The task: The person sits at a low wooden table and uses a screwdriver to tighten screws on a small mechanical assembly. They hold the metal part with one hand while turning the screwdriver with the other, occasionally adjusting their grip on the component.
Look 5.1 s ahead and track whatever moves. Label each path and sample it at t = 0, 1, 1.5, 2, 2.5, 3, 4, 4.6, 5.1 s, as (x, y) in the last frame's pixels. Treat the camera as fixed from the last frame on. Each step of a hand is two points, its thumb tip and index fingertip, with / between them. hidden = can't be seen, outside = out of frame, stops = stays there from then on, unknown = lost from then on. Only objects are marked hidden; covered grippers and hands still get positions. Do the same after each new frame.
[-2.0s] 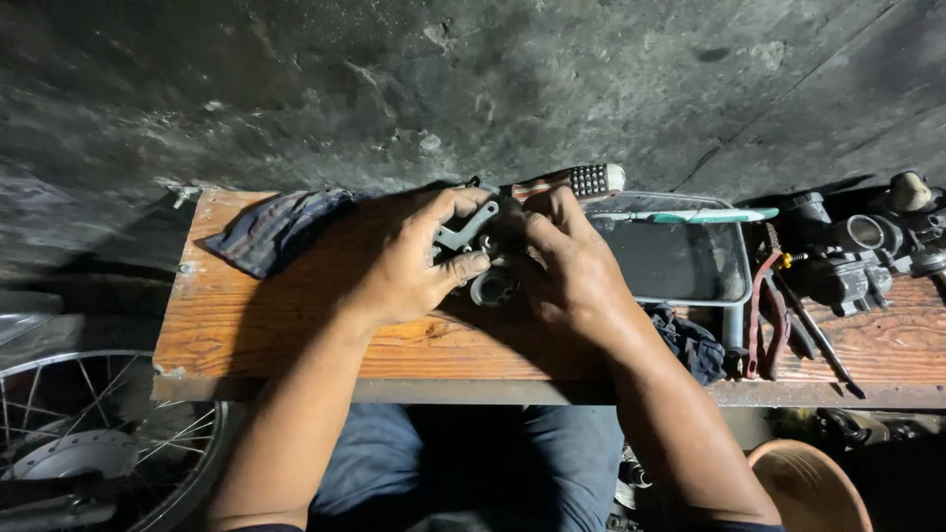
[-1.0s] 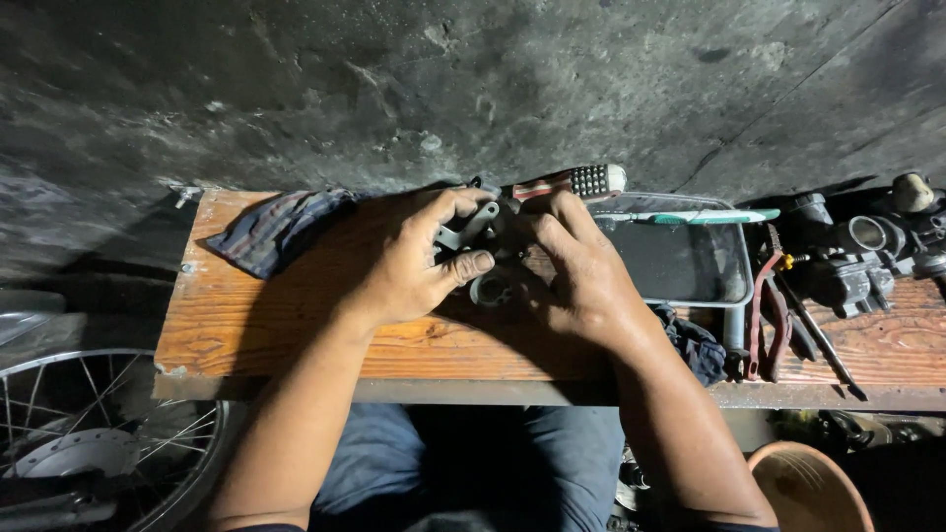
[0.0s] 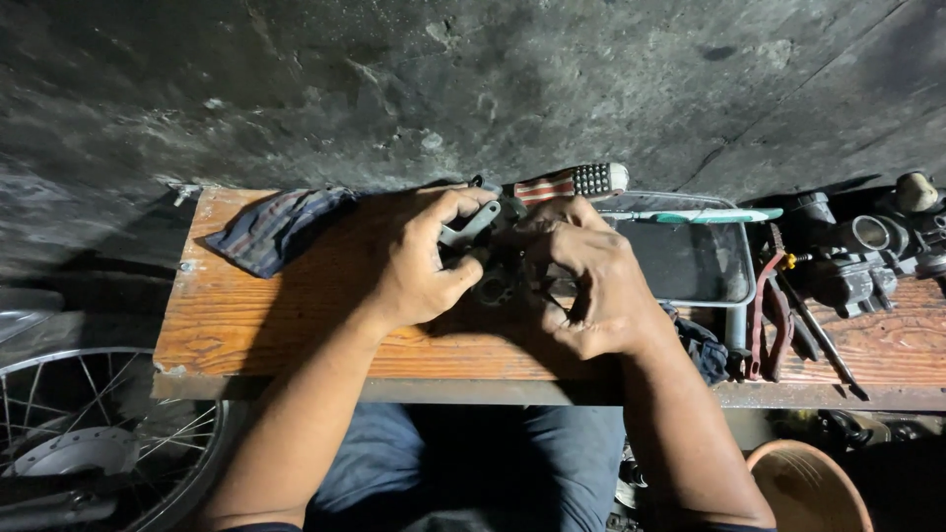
small silver cylindrical slide: (559, 284) (550, 289) (583, 264) hidden hidden hidden hidden hidden hidden
left hand: (478, 258)/(484, 227) (481, 248)/(469, 212) (483, 244)/(474, 211) (473, 269)/(471, 210) (465, 296)/(471, 211) (464, 296)/(480, 200) (468, 289)/(487, 213) (463, 273)/(459, 224) (457, 287)/(464, 210)
right hand: (535, 300)/(543, 279) (535, 305)/(546, 286) (556, 264)/(564, 241) (526, 288)/(517, 264) (513, 298)/(518, 268) (517, 292)/(509, 263) (515, 286)/(508, 264) (511, 281)/(503, 254) (568, 229)/(557, 215)

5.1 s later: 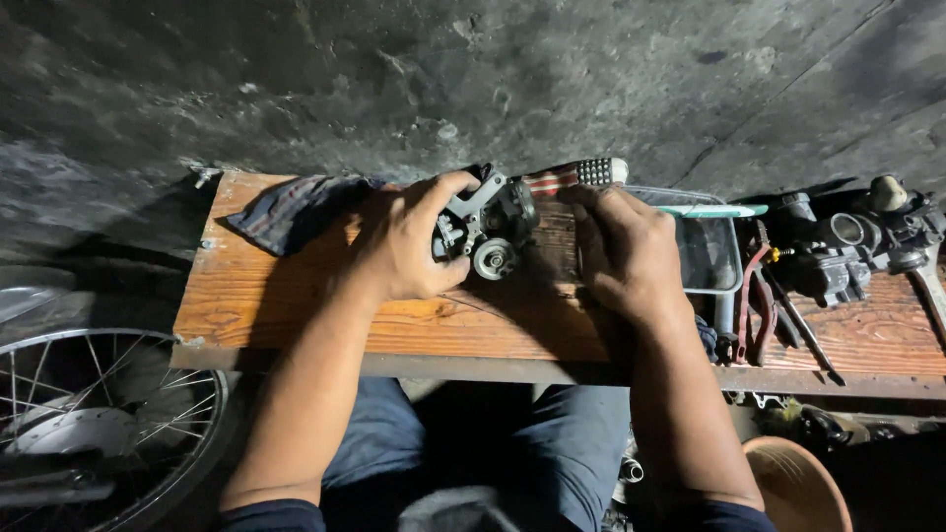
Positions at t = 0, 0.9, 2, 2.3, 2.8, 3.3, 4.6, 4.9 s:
thin metal needle: hidden hidden (452, 226) (457, 215) (464, 217) (466, 219) (497, 228) (494, 227)
small coil spring: hidden hidden hidden hidden hidden (557, 208) (549, 226) hidden
left hand: (468, 265)/(478, 191) (463, 247)/(467, 183) (464, 225)/(464, 221) (463, 213)/(461, 208) (471, 208)/(467, 207) (477, 212)/(474, 212) (492, 222)/(490, 226) (491, 222)/(492, 226)
right hand: (573, 210)/(564, 197) (526, 337)/(529, 351) (541, 319)/(526, 246) (571, 215)/(564, 188) (571, 215)/(570, 191) (563, 236)/(558, 204) (544, 256)/(556, 230) (535, 265)/(546, 239)

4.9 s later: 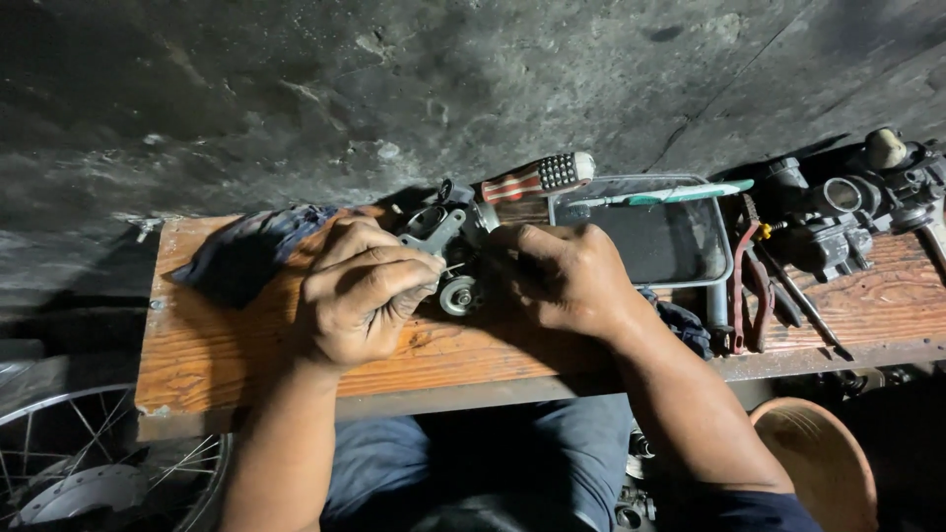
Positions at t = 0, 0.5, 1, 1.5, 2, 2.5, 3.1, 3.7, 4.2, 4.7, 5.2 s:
thin metal needle: (446, 272) (446, 268) (448, 269) (448, 275) (479, 302) hidden hidden (469, 354) stops
small coil spring: hidden hidden hidden hidden (519, 220) (514, 223) (505, 234) (514, 232) (514, 236) (515, 238) (481, 276)
left hand: (433, 282)/(439, 279) (433, 283)/(442, 278) (433, 280)/(436, 279) (427, 292)/(436, 285) (450, 341)/(454, 329) (522, 366)/(556, 359) (540, 366)/(517, 352) (460, 263)/(469, 254) (455, 251)/(430, 195) (456, 248)/(428, 200) (477, 265)/(485, 250)
right hand: (506, 291)/(515, 262) (499, 309)/(497, 261) (505, 292)/(503, 266) (481, 264)/(491, 256) (545, 216)/(544, 213) (537, 216)/(542, 215) (517, 236)/(537, 231) (530, 225)/(544, 221) (526, 229)/(541, 227) (525, 233)/(534, 228) (496, 273)/(506, 267)

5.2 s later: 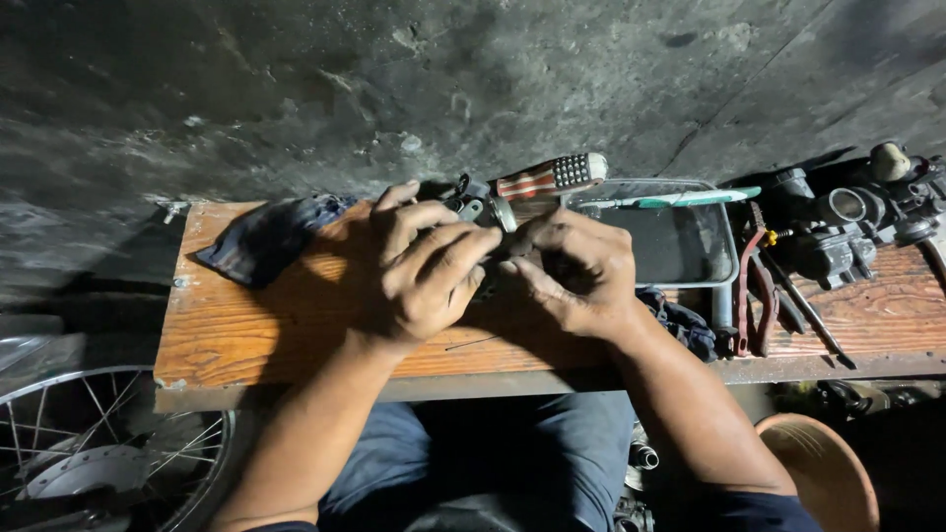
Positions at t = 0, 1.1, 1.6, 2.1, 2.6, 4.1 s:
small silver cylindrical slide: hidden (580, 205) (543, 231) (515, 246) (507, 242) (502, 267)
left hand: (492, 247)/(500, 232) (496, 254)/(497, 236) (494, 246)/(496, 234) (491, 252)/(491, 244) (485, 250)/(492, 240) (466, 247)/(488, 218)
right hand: (509, 257)/(519, 252) (560, 209)/(568, 187) (535, 243)/(531, 211) (524, 254)/(523, 230) (521, 252)/(521, 227) (503, 275)/(500, 264)

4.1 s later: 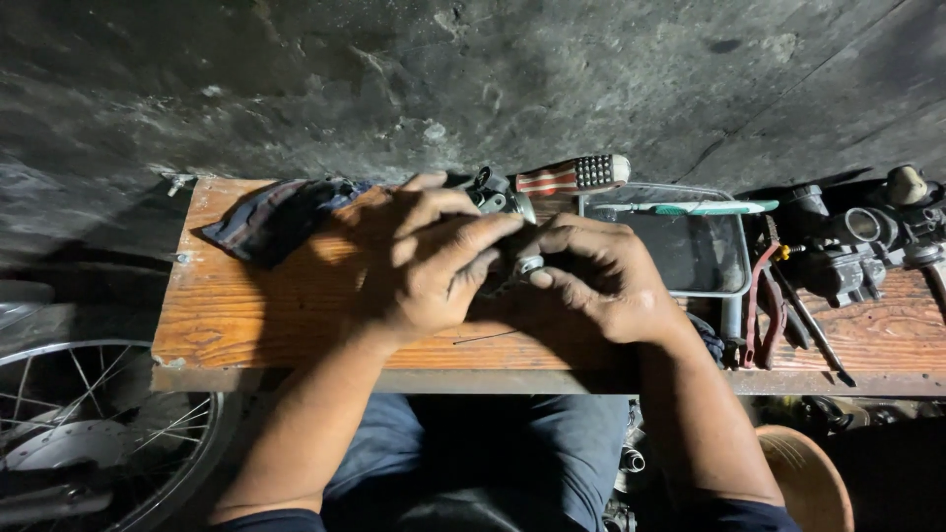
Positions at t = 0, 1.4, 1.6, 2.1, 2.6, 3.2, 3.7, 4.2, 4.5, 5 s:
metal carburetor with bracket: (500, 211) (500, 211) (500, 211) (500, 211) (500, 211) (488, 230) (492, 230) stops
small silver cylindrical slide: (529, 265) (495, 274) (500, 272) (526, 265) hidden hidden hidden hidden hidden hidden
left hand: (496, 242)/(521, 214) (475, 259)/(490, 247) (473, 258)/(491, 244) (488, 260)/(499, 249) (493, 255)/(508, 238) (517, 288)/(485, 167) (510, 285)/(474, 172) (520, 278)/(493, 183) (506, 267)/(493, 208) (479, 248)/(486, 205)
right hand: (531, 273)/(527, 261) (500, 278)/(496, 272) (503, 280)/(495, 259) (528, 268)/(532, 257) (546, 251)/(550, 231) (524, 282)/(529, 258) (514, 284)/(522, 267) (515, 274)/(514, 253) (517, 268)/(519, 260) (509, 264)/(504, 258)

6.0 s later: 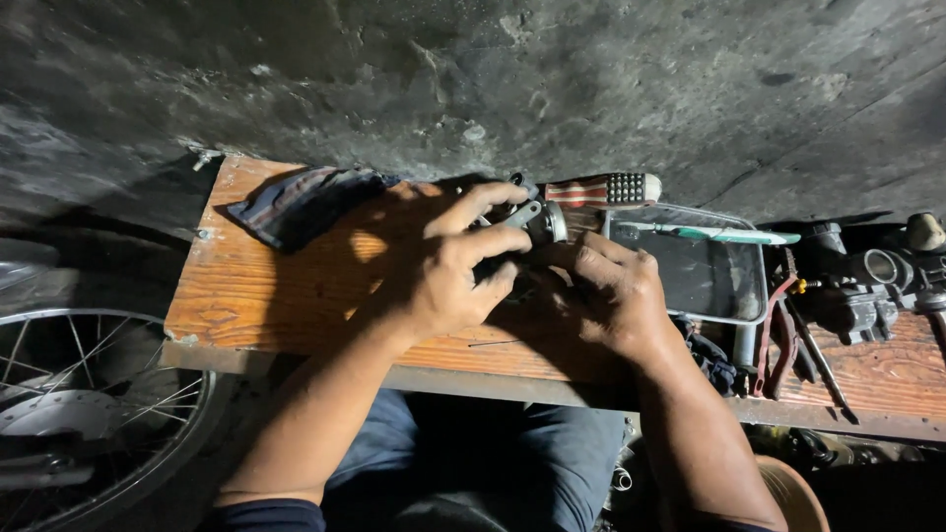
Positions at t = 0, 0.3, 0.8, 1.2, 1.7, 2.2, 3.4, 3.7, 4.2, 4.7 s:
small silver cylindrical slide: hidden hidden hidden hidden (605, 245) (582, 235) hidden hidden (533, 258) (528, 256)
right hand: (546, 282)/(549, 271) (542, 268)/(539, 263) (547, 266)/(541, 260) (555, 276)/(575, 272) (597, 263)/(590, 230) (568, 251)/(590, 211) (525, 278)/(536, 264) (537, 269)/(545, 250) (543, 269)/(550, 242) (537, 276)/(546, 248)

